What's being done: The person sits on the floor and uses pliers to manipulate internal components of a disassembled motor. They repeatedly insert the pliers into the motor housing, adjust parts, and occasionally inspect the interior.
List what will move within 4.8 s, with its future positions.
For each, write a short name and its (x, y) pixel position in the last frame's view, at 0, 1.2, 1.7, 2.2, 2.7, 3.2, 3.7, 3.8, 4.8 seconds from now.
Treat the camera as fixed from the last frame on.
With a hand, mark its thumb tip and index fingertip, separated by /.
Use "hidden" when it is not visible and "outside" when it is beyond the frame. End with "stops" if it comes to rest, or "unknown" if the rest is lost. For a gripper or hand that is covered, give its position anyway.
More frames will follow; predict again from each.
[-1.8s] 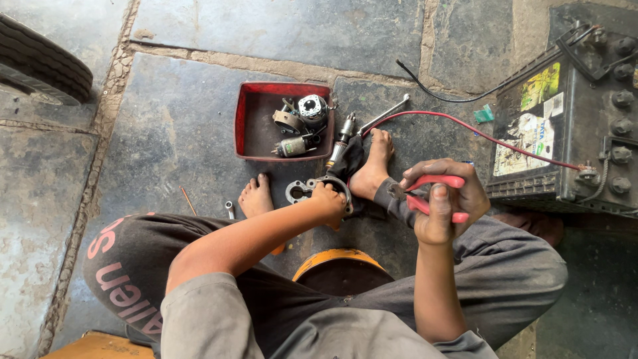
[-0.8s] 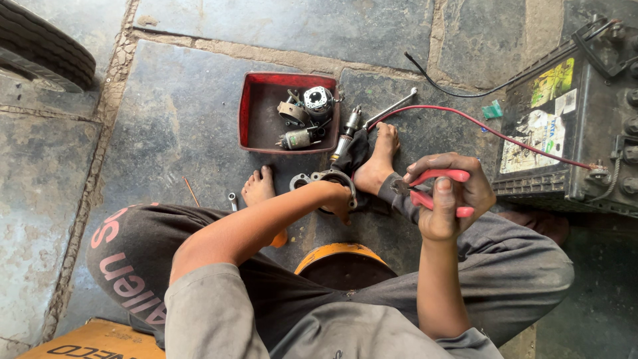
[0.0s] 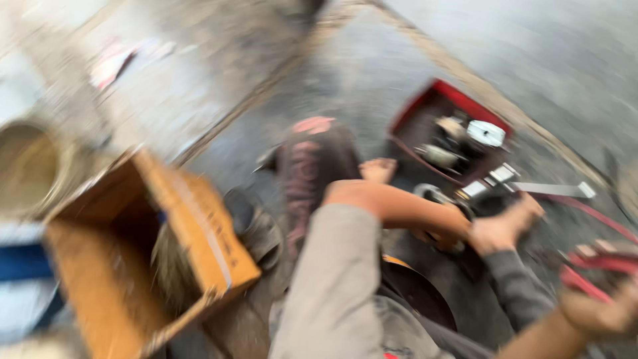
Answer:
red-handled pliers: (583, 272) (579, 266) (542, 230) (487, 221) (479, 224) (474, 224) (473, 228) (476, 228) (461, 231)
metal motor housing: (444, 211) (447, 212) (445, 211) (449, 235) (437, 234) (436, 232) (438, 235) (439, 235) (433, 235)
left hand: (472, 256)/(487, 241) (486, 251)/(498, 241) (472, 246)/(483, 239) (447, 216)/(462, 200) (437, 234)/(460, 211) (434, 235)/(458, 211) (414, 250)/(447, 211) (415, 249)/(448, 211) (416, 247)/(444, 215)
right hand: (605, 265)/(610, 255) (610, 268)/(589, 255) (585, 229)/(559, 219) (507, 209)/(516, 204) (519, 234)/(497, 209) (496, 222)/(488, 211) (510, 221)/(498, 216) (513, 222)/(501, 218) (480, 214)/(467, 212)

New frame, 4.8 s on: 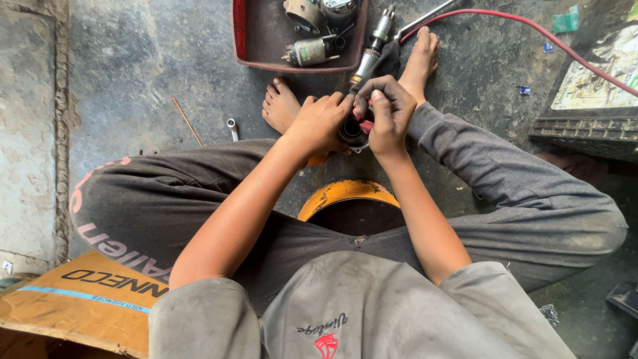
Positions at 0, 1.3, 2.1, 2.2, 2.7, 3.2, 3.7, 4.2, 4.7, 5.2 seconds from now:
red-handled pliers: (367, 122) (362, 112) (363, 109) (362, 111) (365, 111) (363, 110) (372, 96) (364, 100) (361, 106) (362, 107)
metal motor housing: (351, 132) (350, 127) (352, 128) (351, 128) (352, 127) (354, 127) (364, 115) (362, 112) (354, 121) (353, 121)
left hand: (343, 154)/(349, 105) (336, 118)/(342, 101) (338, 114)/(339, 98) (339, 115)/(339, 97) (338, 114)/(347, 68) (343, 112)/(348, 68) (353, 98)/(354, 56) (354, 91)/(355, 52) (346, 97)/(349, 65) (343, 108)/(347, 68)
right hand: (375, 92)/(362, 97) (373, 84)/(363, 88) (377, 82)/(366, 87) (375, 83)/(365, 87) (377, 82)/(367, 85) (375, 81)/(365, 86) (389, 64)/(379, 71) (385, 63)/(376, 68) (378, 82)/(369, 83) (376, 82)/(367, 85)

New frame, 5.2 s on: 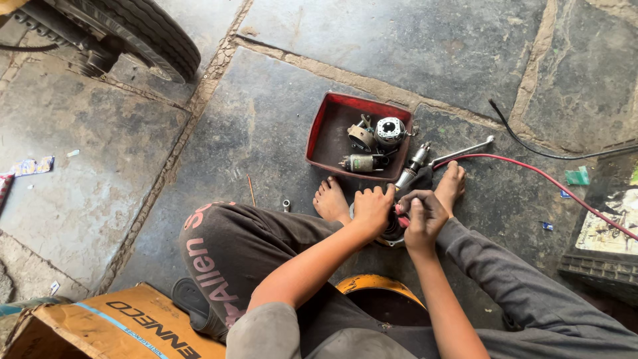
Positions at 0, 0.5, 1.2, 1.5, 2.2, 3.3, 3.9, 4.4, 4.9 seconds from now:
red-handled pliers: (401, 215) (402, 218) (403, 220) (401, 229) (410, 221) (441, 216) (440, 219) (440, 221) (447, 223)
left hand: (381, 214)/(389, 184) (381, 218)/(389, 185) (379, 218)/(387, 184) (382, 218)/(386, 185) (382, 211)/(401, 185) (385, 230)/(387, 229) (385, 230)/(385, 233) (393, 227)/(393, 230) (393, 233)/(391, 234)
right hand: (415, 198)/(407, 199) (418, 200)/(408, 201) (417, 203)/(409, 203) (409, 208)/(400, 209) (432, 201)/(421, 201) (488, 202)/(478, 198) (493, 206)/(483, 201) (495, 209)/(484, 205) (504, 213)/(492, 209)

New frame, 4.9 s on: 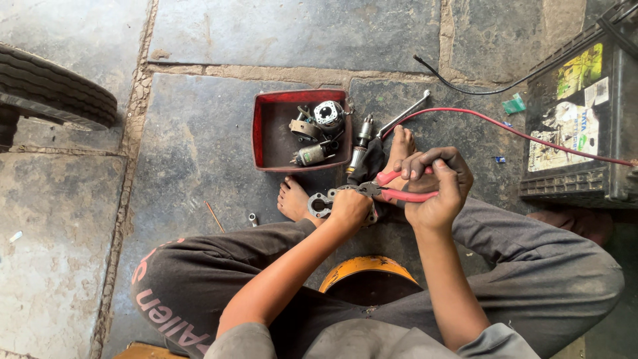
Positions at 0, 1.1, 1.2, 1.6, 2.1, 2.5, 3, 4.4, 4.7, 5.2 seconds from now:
red-handled pliers: (392, 188) (385, 197) (384, 197) (382, 196) (386, 194) (385, 191) (387, 195) (358, 213) (352, 216) (352, 214)
left hand: (363, 208)/(361, 209) (353, 206)/(355, 207) (355, 206)/(358, 207) (355, 202)/(356, 203) (360, 198)/(361, 201) (356, 207)/(357, 209) (331, 196)/(329, 195) (330, 202)/(333, 202) stops
right hand: (439, 162)/(427, 162) (422, 170)/(409, 174) (420, 170)/(409, 174) (423, 169)/(411, 172) (429, 166)/(416, 167) (427, 165)/(414, 166) (420, 167)/(409, 168) (361, 190)/(354, 194) (356, 198)/(348, 201) (353, 202)/(346, 204)

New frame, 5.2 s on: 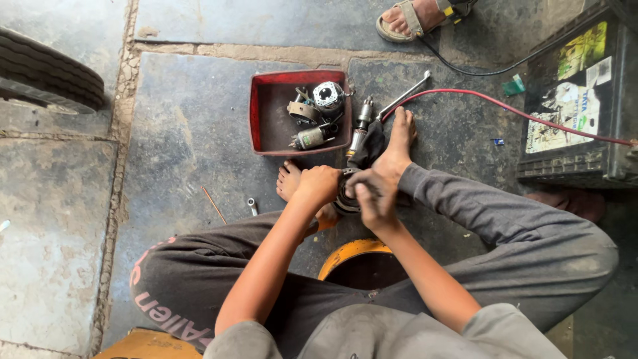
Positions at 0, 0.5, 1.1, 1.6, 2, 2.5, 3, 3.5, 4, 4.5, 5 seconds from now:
red-handled pliers: (356, 196) (357, 199) hidden hidden hidden (366, 188) (390, 177) (403, 178) (412, 181) (446, 184) (461, 187)
left hand: (334, 185)/(335, 181) (335, 185)/(336, 180) (335, 188)/(335, 182) (332, 187)/(334, 181) (332, 183)/(332, 181) (345, 178)/(343, 170) (357, 199)/(353, 199) (372, 219)/(355, 194) (365, 201)/(361, 190) (361, 219)/(352, 192) (354, 202)/(354, 187)
right hand: (358, 184)/(350, 186) (357, 178)/(350, 182) (350, 179)/(345, 184) (360, 173)/(353, 178) (370, 169)/(362, 175) (372, 163)/(362, 170) (414, 153)/(398, 159) (435, 157)/(416, 161) (449, 161)/(426, 165) (480, 168)/(452, 171) (497, 176)/(466, 180)

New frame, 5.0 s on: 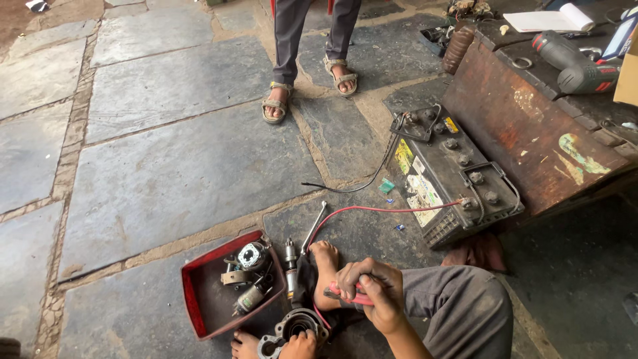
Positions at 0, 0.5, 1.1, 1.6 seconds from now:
red-handled pliers: (351, 295) (352, 296) (360, 304) (358, 313)
left hand: (316, 337)/(311, 322) (327, 352)/(314, 319) outside/(308, 331) outside/(305, 336)
right hand: (366, 276)/(354, 287) (372, 278)/(359, 288) (367, 292)/(352, 301) (366, 298)/(352, 306)

